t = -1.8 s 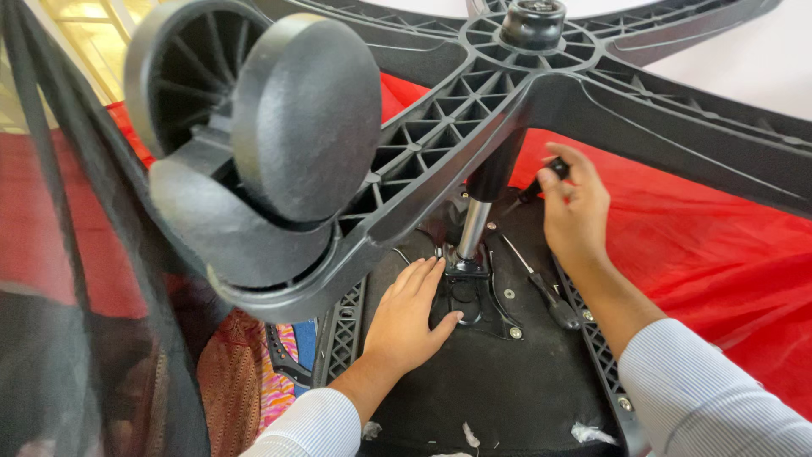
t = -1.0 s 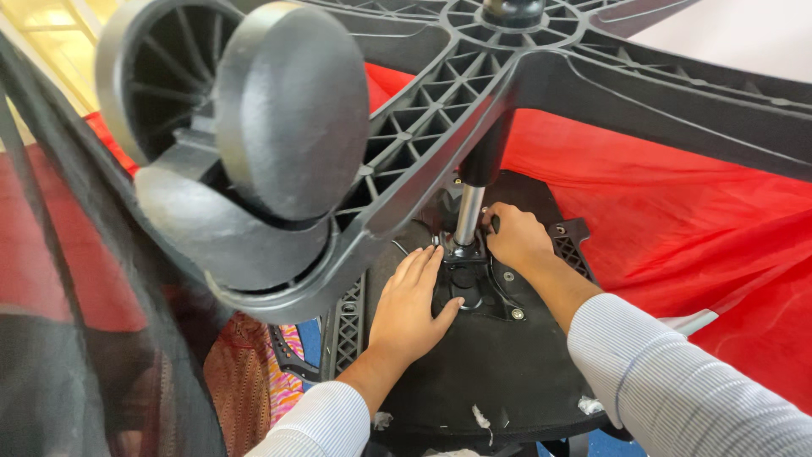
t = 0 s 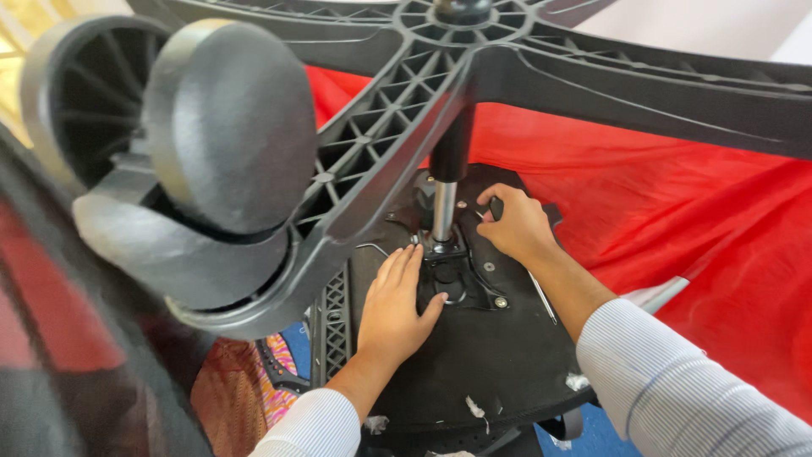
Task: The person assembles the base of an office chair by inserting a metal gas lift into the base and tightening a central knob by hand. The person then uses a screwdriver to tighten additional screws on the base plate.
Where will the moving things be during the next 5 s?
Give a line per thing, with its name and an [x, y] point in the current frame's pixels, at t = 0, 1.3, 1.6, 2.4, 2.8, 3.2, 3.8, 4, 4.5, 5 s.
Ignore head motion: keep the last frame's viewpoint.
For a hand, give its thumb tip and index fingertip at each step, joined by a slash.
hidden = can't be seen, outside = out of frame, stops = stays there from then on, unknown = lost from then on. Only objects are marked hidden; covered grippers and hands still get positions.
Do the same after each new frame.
black-handled screwdriver with thick shaft: [520, 256] [446, 303] [443, 309] [436, 349] [421, 361] [413, 362] [413, 363] [413, 362] [421, 361] [390, 308]
small silver screw: [481, 216] [368, 257] [347, 247] [375, 219] [383, 210] [389, 219] [387, 219] [389, 219] [394, 219] [399, 217]
left hand: [440, 298]/[415, 248] [373, 264]/[384, 253] [355, 253]/[355, 246] [367, 212]/[362, 206] [387, 216]/[390, 205] [388, 217]/[395, 211] [387, 218]/[395, 216] [389, 217]/[397, 216] [388, 221]/[395, 197] [364, 248]/[368, 229]
right hand: [483, 226]/[482, 204] [382, 258]/[387, 235] [379, 261]/[386, 243] [376, 297]/[380, 283] [371, 306]/[373, 285] [362, 304]/[367, 284] [360, 303]/[366, 285] [359, 303]/[365, 285] [368, 300]/[373, 284] [356, 321]/[367, 289]

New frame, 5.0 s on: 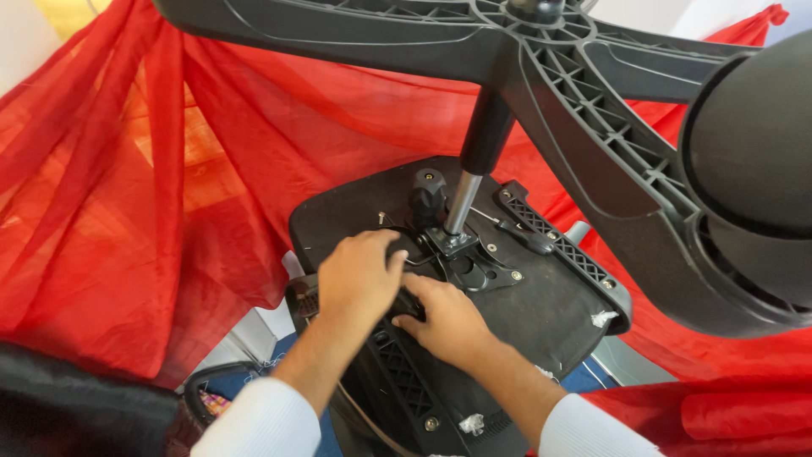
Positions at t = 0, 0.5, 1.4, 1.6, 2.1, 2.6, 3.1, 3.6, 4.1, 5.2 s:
black-handled screwdriver with thick shaft: [414, 306] [452, 335] stops
black-handled screwdriver with thin shaft: [516, 232] [516, 232] [516, 215] [527, 230] [521, 264] [402, 184] [393, 171] [392, 166] [392, 161] [387, 160]
left hand: [402, 251]/[395, 232] [435, 317]/[423, 282] [447, 323]/[427, 286] [448, 323]/[427, 285] [447, 315]/[438, 282] [409, 284]/[391, 251] [416, 282]/[389, 244] stops
right hand: [403, 327]/[399, 293] [485, 268]/[477, 256] [533, 233]/[543, 214] [545, 239]/[551, 233] [522, 259]/[547, 240] [405, 185]/[404, 149] [382, 160]/[394, 118] [374, 150]/[393, 111] [372, 148]/[393, 113] [377, 134]/[373, 111]

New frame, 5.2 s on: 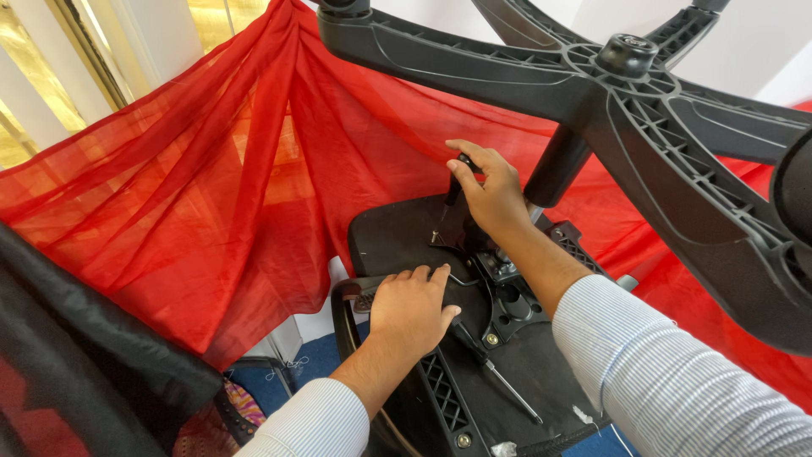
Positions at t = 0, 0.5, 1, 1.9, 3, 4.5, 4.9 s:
left hand: [456, 311]/[442, 266] [456, 312]/[443, 267] [442, 232]/[427, 191] [463, 176]/[471, 155] [470, 165]/[462, 159] [464, 168]/[467, 153] [472, 178]/[460, 175]
right hand: [451, 165]/[451, 143] [458, 157]/[456, 138] [459, 159]/[462, 142] [430, 285]/[438, 250] [413, 329]/[418, 285] stops

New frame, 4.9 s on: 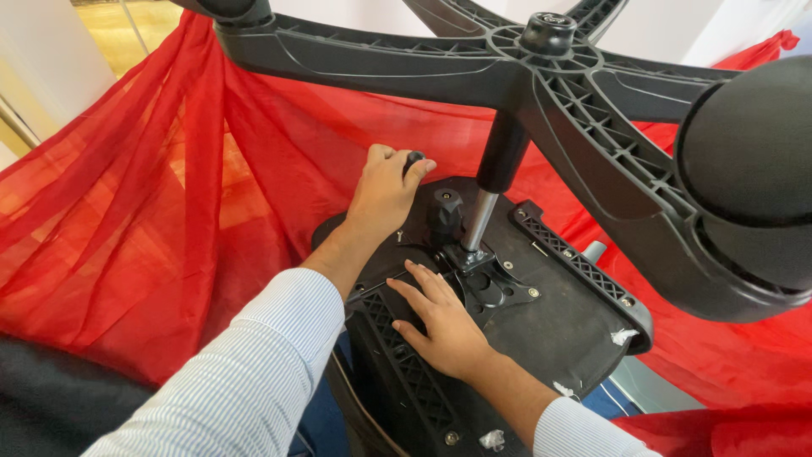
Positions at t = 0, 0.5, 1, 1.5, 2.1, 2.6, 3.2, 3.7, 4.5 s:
left hand: [428, 162]/[417, 161] [410, 153]/[415, 144] [415, 157]/[413, 133] [430, 157]/[417, 131] [441, 157]/[432, 137] [423, 150]/[423, 130] [417, 154]/[410, 139] [404, 155]/[411, 135] [406, 151]/[407, 138]

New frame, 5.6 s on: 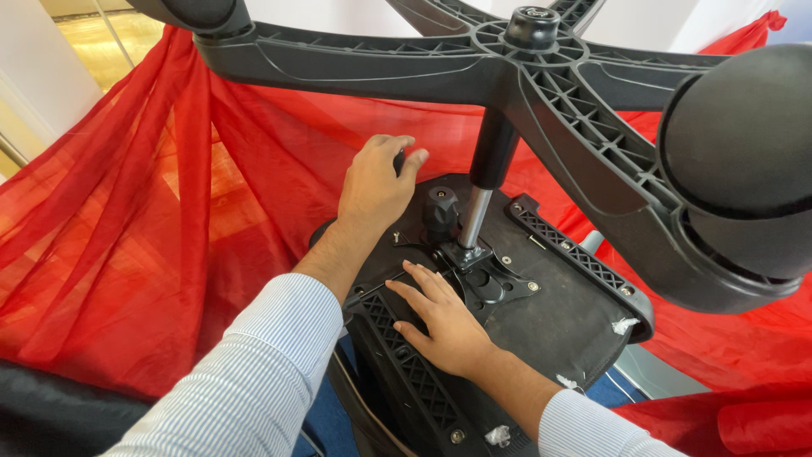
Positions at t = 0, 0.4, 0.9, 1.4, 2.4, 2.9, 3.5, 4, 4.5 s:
left hand: [417, 157]/[410, 145] [395, 156]/[403, 129] [403, 153]/[402, 138] [400, 154]/[395, 145] [407, 152]/[402, 139] [409, 157]/[395, 141] [404, 157]/[399, 144] [410, 158]/[399, 135] [413, 159]/[403, 143]
right hand: [398, 328]/[390, 284] [397, 328]/[391, 283] [397, 328]/[389, 283] [397, 329]/[388, 281] [396, 327]/[388, 280] [396, 328]/[388, 281] [398, 328]/[392, 281] [405, 326]/[397, 281] [410, 327]/[404, 295]

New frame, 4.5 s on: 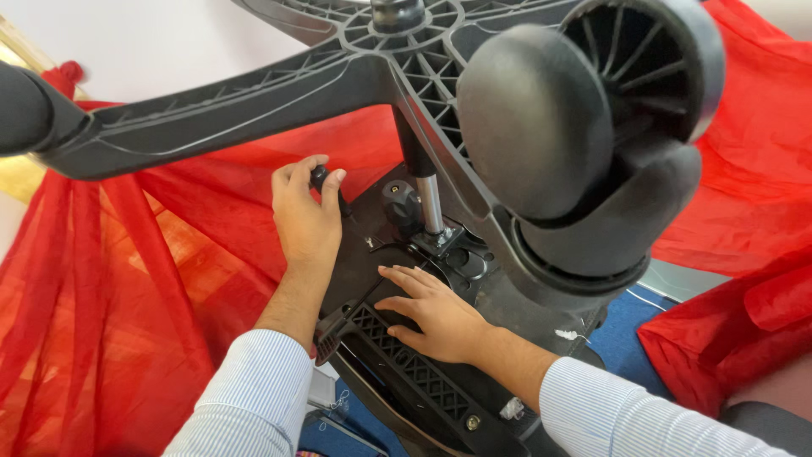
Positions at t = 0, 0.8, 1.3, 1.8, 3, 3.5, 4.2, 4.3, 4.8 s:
black-handled screwdriver with thin shaft: [337, 199] [347, 193] [354, 198] [352, 203] [339, 198] [340, 197] [347, 189] [353, 183] [354, 189]
left hand: [337, 173]/[323, 160] [340, 164]/[322, 144] [336, 174]/[337, 150] [351, 173]/[341, 158] [345, 177]/[338, 160] [346, 177]/[341, 172] [345, 171]/[341, 147] [353, 171]/[362, 153] [358, 165]/[367, 148]
right hand: [394, 335]/[379, 306] [394, 335]/[390, 320] [401, 335]/[395, 318] [399, 336]/[398, 320] [392, 342]/[387, 323] [388, 345]/[382, 325] stops

